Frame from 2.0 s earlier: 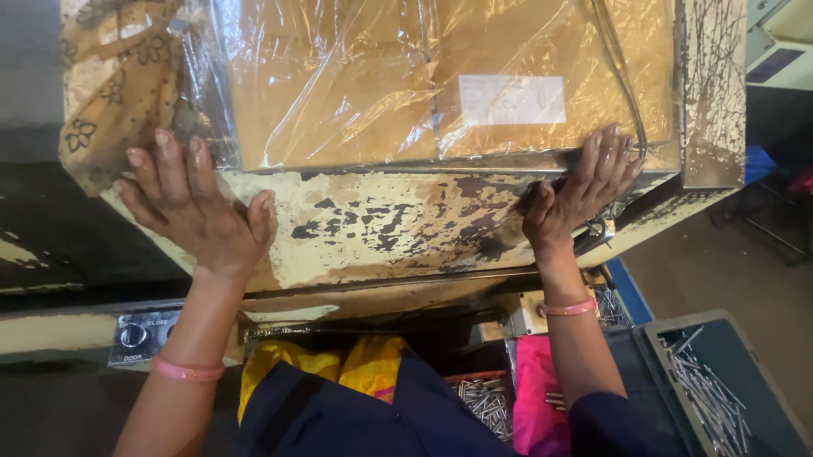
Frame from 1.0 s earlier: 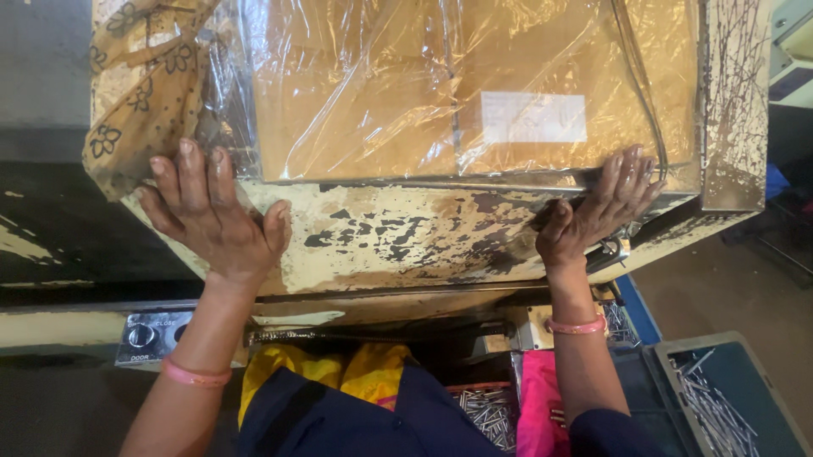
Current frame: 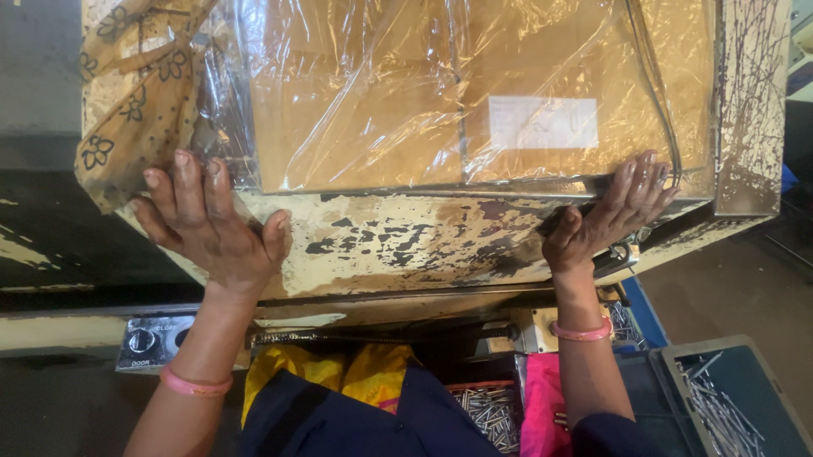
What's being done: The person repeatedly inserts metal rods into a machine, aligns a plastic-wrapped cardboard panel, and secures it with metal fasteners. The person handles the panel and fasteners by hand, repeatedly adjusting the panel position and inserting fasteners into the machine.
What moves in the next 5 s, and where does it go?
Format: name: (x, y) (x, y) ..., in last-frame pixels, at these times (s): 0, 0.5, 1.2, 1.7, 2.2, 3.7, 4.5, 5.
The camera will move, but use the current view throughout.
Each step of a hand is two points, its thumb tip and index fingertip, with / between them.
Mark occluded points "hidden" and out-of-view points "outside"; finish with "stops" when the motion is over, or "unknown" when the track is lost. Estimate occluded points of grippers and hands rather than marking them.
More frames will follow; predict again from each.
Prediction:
sliding machine door with plastic-wrapped cardboard panel: (426, 178) (426, 178) (426, 178) (426, 178) (426, 178) (426, 178) (364, 237) (351, 264)
left hand: (278, 217)/(220, 162) (279, 216)/(222, 160) (280, 216)/(224, 163) (279, 215)/(224, 161) (281, 215)/(226, 162) (269, 209)/(215, 160) (544, 276)/(547, 239) (577, 253)/(569, 249)
right hand: (577, 211)/(625, 159) (577, 210)/(626, 159) (577, 210)/(625, 157) (577, 206)/(625, 156) (577, 205)/(623, 155) (577, 200)/(624, 152) (584, 272)/(580, 263) (576, 388)/(580, 382)

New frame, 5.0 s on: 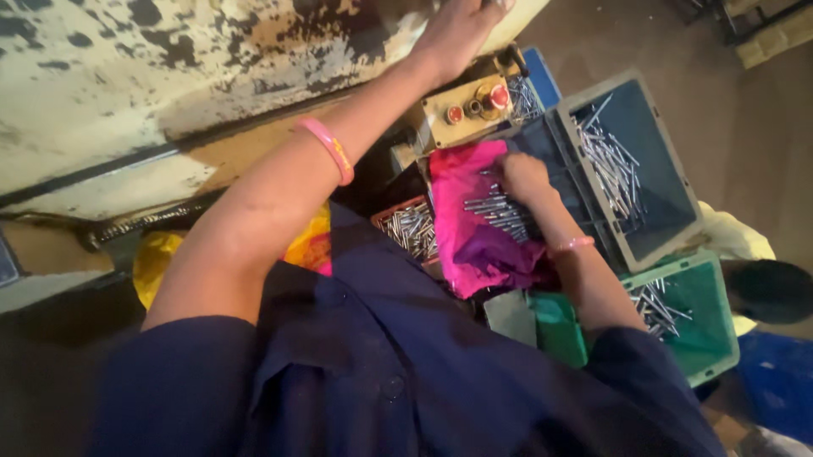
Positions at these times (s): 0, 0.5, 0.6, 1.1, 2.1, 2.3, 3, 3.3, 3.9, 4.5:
sliding machine door with plastic-wrapped cardboard panel: (191, 63) (135, 75) (66, 76) outside hidden hidden hidden hidden hidden hidden
thin steel rod: (493, 174) (505, 128) (490, 124) (355, 22) outside outside outside outside hidden hidden
left hand: outside outside outside outside outside outside outside outside outside outside/(17, 140)
right hand: (498, 178)/(501, 172) (500, 137)/(504, 124) (491, 119)/(489, 110) (353, 1)/(346, 17) outside outside outside outside outside outside

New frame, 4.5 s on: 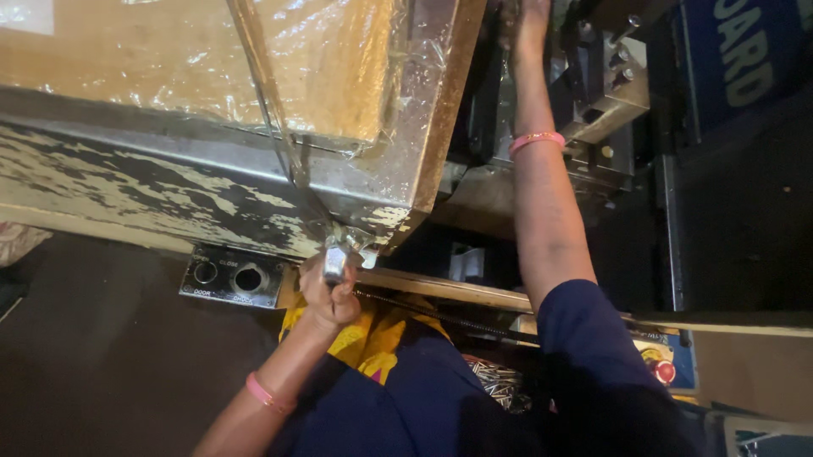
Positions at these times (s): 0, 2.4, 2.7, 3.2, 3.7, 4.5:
sliding machine door with plastic-wrapped cardboard panel: (203, 133) (208, 124) (208, 124) (208, 124) (208, 124) (249, 200)
left hand: (338, 278)/(348, 269) (196, 274)/(199, 279) (193, 267)/(206, 284) (208, 295)/(198, 283) (213, 271)/(194, 265) (322, 304)/(278, 252)
right hand: outside/(514, 6) outside outside/(503, 5) outside/(504, 0) outside (546, 218)/(536, 216)

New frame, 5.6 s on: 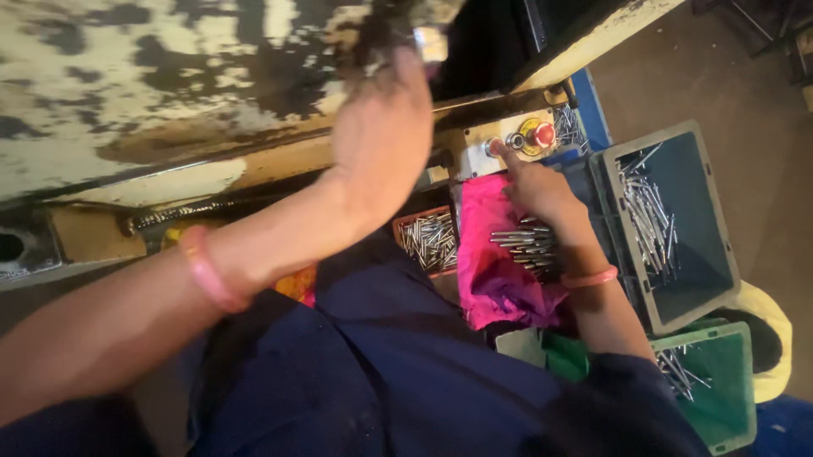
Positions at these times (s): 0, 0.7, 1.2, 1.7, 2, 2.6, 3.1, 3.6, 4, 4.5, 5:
sliding machine door with plastic-wrapped cardboard panel: (210, 83) (296, 61) (283, 14) stops
left hand: (399, 98)/(392, 60) (562, 68)/(561, 52) (512, 80)/(535, 38) outside outside outside outside outside outside outside outside
right hand: (509, 189)/(497, 141) (595, 138)/(595, 103) outside outside outside outside outside outside outside outside outside

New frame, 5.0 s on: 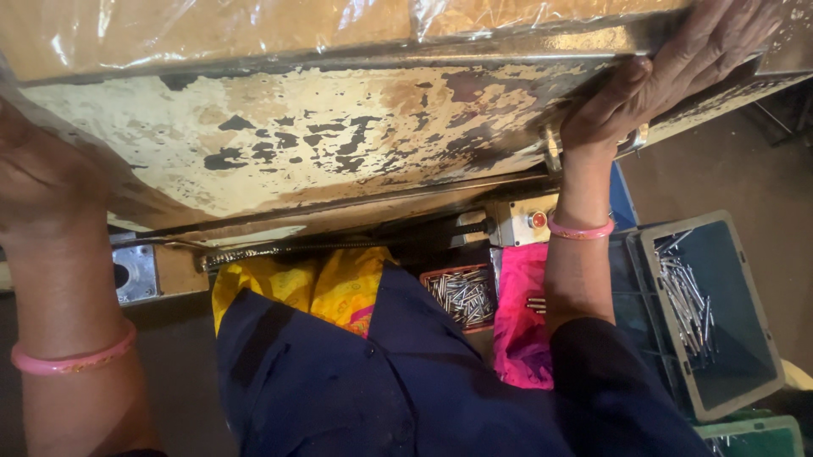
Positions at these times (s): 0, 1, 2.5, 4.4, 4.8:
left hand: (6, 95)/(52, 33) (55, 103)/outside (90, 94)/(15, 26) unknown
right hand: (635, 74)/(714, 17) (630, 78)/outside (634, 83)/(724, 4) unknown

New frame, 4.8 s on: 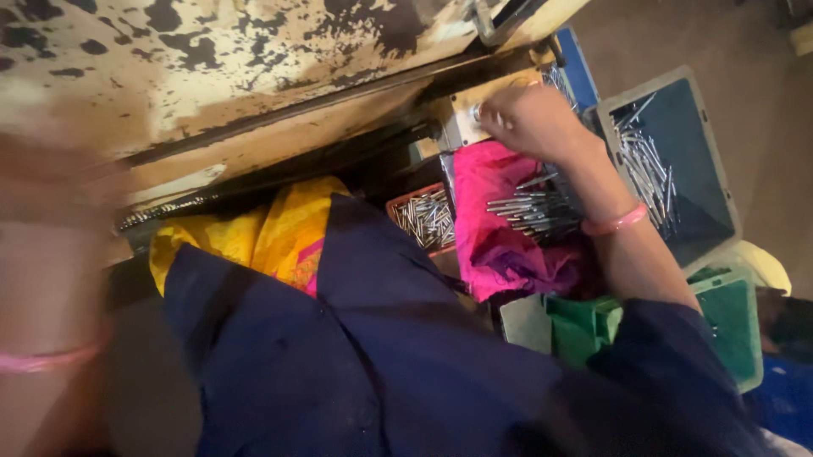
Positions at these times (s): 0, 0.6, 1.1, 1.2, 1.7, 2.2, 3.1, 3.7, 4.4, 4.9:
sliding machine door with plastic-wrapped cardboard panel: (222, 57) (222, 68) (229, 50) (213, 40) outside outside outside outside outside outside
thin steel rod: hidden (527, 179) (536, 123) (535, 111) (545, 11) outside outside outside outside outside
left hand: (194, 81)/(161, 10) (510, 44)/(493, 8) outside outside outside/(363, 3) outside outside outside outside outside
right hand: (487, 122)/(491, 120) (534, 179)/(530, 174) (543, 126)/(529, 112) (543, 110)/(532, 91) (575, 5)/(568, 4) outside outside outside outside outside

